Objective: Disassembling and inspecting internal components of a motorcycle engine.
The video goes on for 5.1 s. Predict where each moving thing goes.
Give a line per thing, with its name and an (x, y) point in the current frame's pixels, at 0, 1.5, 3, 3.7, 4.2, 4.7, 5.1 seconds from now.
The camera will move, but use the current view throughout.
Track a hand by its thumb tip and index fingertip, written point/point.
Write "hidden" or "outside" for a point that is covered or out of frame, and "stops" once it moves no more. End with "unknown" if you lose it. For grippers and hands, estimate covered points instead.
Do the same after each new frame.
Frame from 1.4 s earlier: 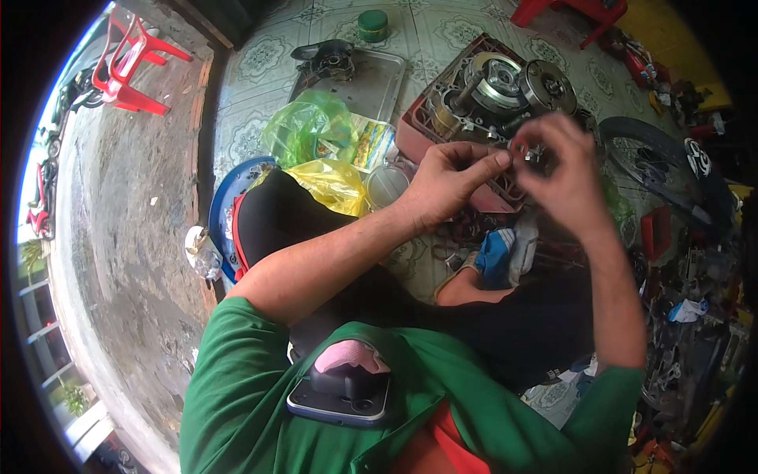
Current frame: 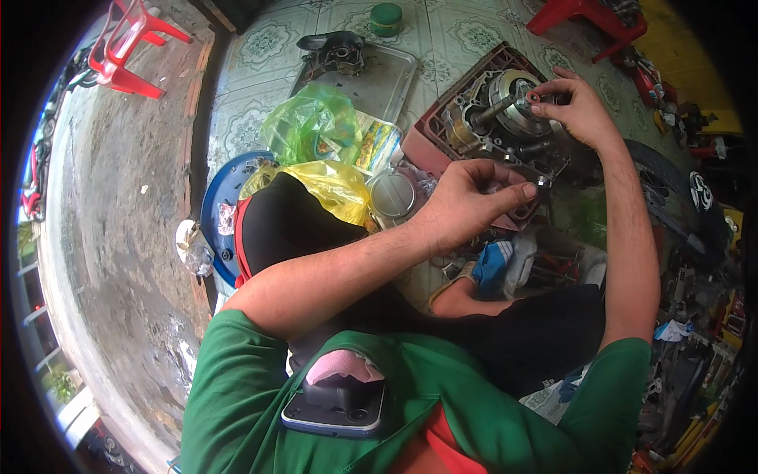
T-handle socket wrench: hidden hidden hidden hidden hidden (629, 272) (644, 198)
left hand: (531, 190)/(525, 191) (505, 112)/(527, 100) (531, 108)/(547, 105) (233, 131)/(227, 129) (271, 137)/(264, 131) (418, 71)/(405, 68) (519, 125)/(505, 79)
right hand: (542, 111)/(539, 93) (618, 215)/(619, 195) (633, 254)/(627, 244) (545, 263)/(549, 263) (541, 272)/(545, 274) (620, 298)/(614, 298) (632, 271)/(620, 251)

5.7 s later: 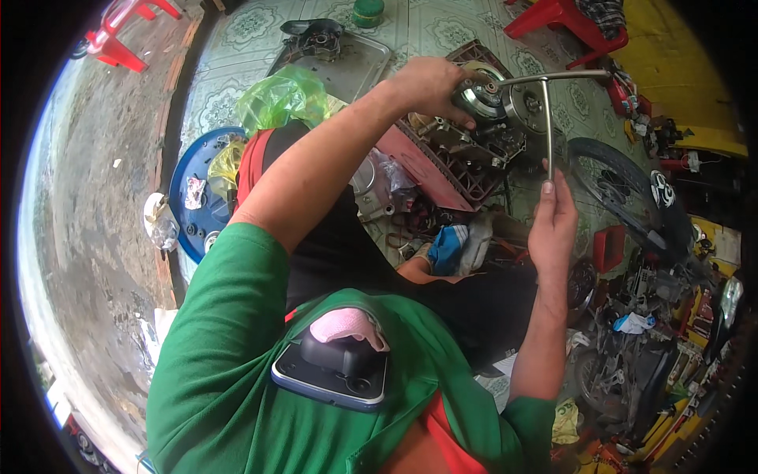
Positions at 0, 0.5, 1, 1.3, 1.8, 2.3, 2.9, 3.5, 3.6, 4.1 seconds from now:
T-handle socket wrench: (548, 126) (547, 122) (547, 116) (548, 114) (554, 123) (543, 126) (629, 254) hidden hidden hidden
left hand: (467, 124)/(484, 82) (468, 120)/(482, 82) (468, 115)/(473, 76) (467, 115)/(471, 76) (468, 114)/(475, 75) (466, 116)/(474, 75) (479, 64)/(467, 59) (503, 86)/(484, 70) (495, 61)/(474, 56) (482, 1)/(469, 15)
right hand: (546, 183)/(543, 169) (548, 179)/(548, 161) (544, 172)/(547, 152) (547, 171)/(551, 150) (548, 185)/(552, 161) (541, 182)/(544, 159) (609, 273)/(610, 265) (525, 289)/(528, 288) (534, 286)/(536, 283) (407, 225)/(409, 219)

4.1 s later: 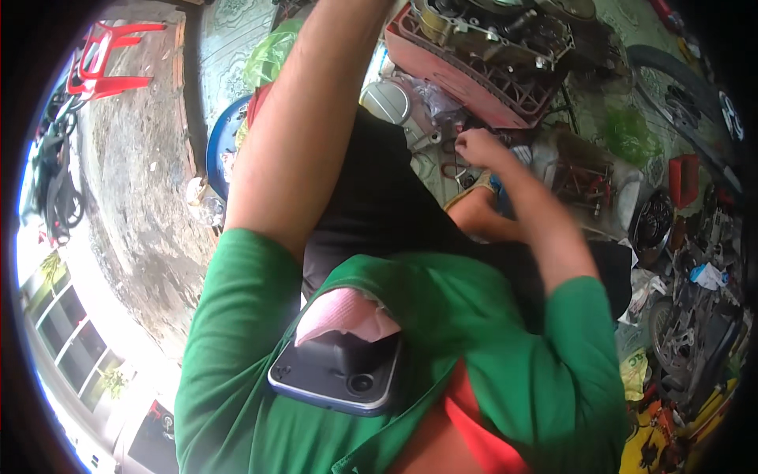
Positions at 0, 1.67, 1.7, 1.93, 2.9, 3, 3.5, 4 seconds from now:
orange-handled pliers: hidden (617, 133) (609, 142) (512, 175) hidden hidden hidden hidden
right hand: (460, 153)/(462, 145) (651, 132)/(620, 140) (632, 137)/(609, 153) (529, 169)/(524, 175) (544, 173)/(539, 160) (512, 152)/(502, 141) (478, 156)/(473, 149) (550, 169)/(544, 157)

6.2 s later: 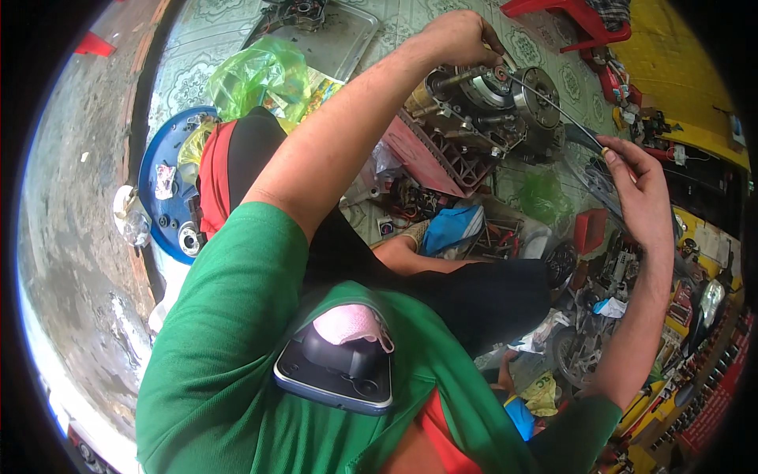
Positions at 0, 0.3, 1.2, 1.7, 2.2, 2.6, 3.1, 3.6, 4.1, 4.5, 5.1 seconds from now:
long screwdriver: (572, 122) (572, 117) (574, 103) (551, 142) (567, 121) (579, 71) (563, 123) (576, 67) (553, 133) (555, 132) (572, 77)
left hand: (496, 64)/(498, 52) (496, 64)/(498, 53) (496, 56)/(501, 49) (490, 49)/(498, 43) (488, 49)/(497, 44) (486, 43)/(496, 39) (486, 39)/(495, 39) (484, 36)/(485, 32) (484, 33)/(490, 31) (474, 34)/(479, 29) (477, 32)/(481, 30)
right hand: (608, 154)/(599, 142) (612, 150)/(603, 138) (618, 131)/(612, 122) (567, 182)/(566, 169) (601, 155)/(595, 143) (625, 84)/(619, 76) (592, 160)/(592, 149) (619, 78)/(614, 61) (577, 168)/(581, 160) (576, 170)/(576, 165) (615, 95)/(616, 78)

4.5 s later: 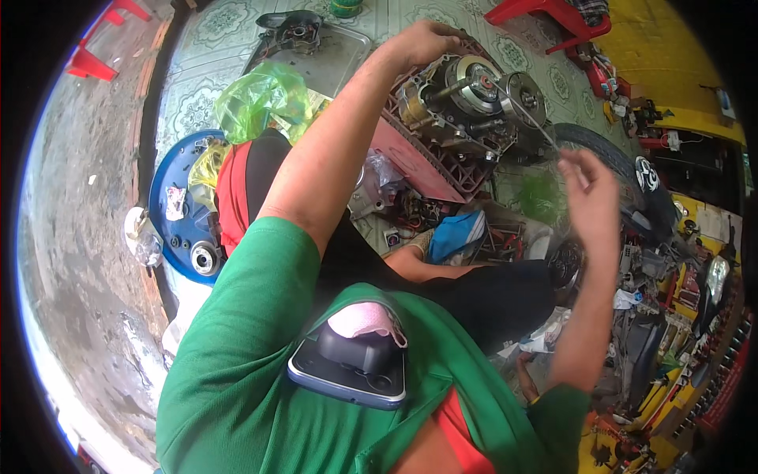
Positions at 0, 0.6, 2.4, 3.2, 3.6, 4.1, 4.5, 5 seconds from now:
long screwdriver: (541, 130) (551, 77) hidden hidden hidden hidden hidden hidden
yellow plastic bag: (206, 172) (206, 172) (206, 172) (238, 182) (265, 183) (262, 204) (210, 181) (177, 184)
left hand: (460, 47)/(463, 41) (462, 45)/(465, 42) outside (284, 200)/(258, 177) (278, 226)/(258, 191) (285, 249)/(281, 238) (161, 184)/(159, 182) (144, 200)/(136, 209)
right hand: (565, 164)/(565, 159) (592, 87)/(592, 71) (500, 221)/(493, 222) (438, 242)/(437, 222) (423, 242)/(420, 224) (419, 240)/(416, 224) (428, 245)/(426, 228) (430, 240)/(429, 224)

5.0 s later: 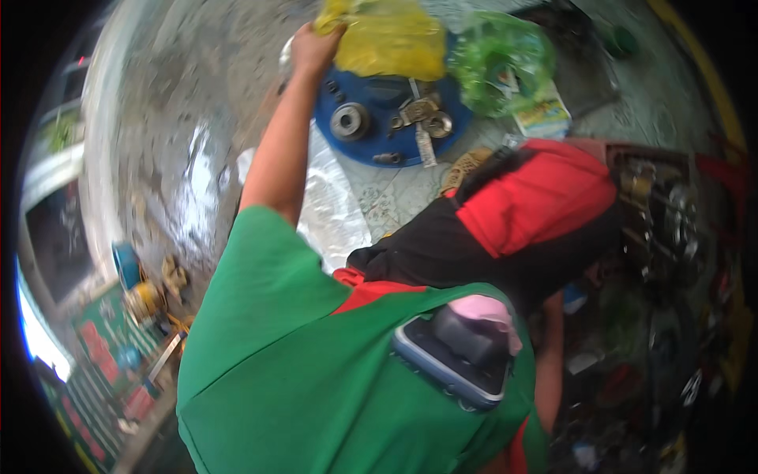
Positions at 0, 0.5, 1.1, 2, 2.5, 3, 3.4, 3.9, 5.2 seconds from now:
yellow plastic bag: (388, 41) (488, 98) (488, 98) (488, 98) hidden hidden hidden hidden hidden
left hand: (347, 26)/(328, 28) outside (569, 111)/(600, 121) (527, 276)/(545, 263) (518, 198)/(530, 188) (516, 182)/(527, 173) (520, 191)/(530, 181) (520, 185)/(528, 182) (503, 183)/(513, 175)
right hand: (534, 279)/(542, 267) (591, 351)/(598, 344) (579, 361)/(577, 354) (549, 389)/(548, 384) (475, 378)/(470, 378) (445, 337)/(440, 338) (482, 347)/(478, 345) (528, 310)/(538, 313) (573, 300)/(574, 268)

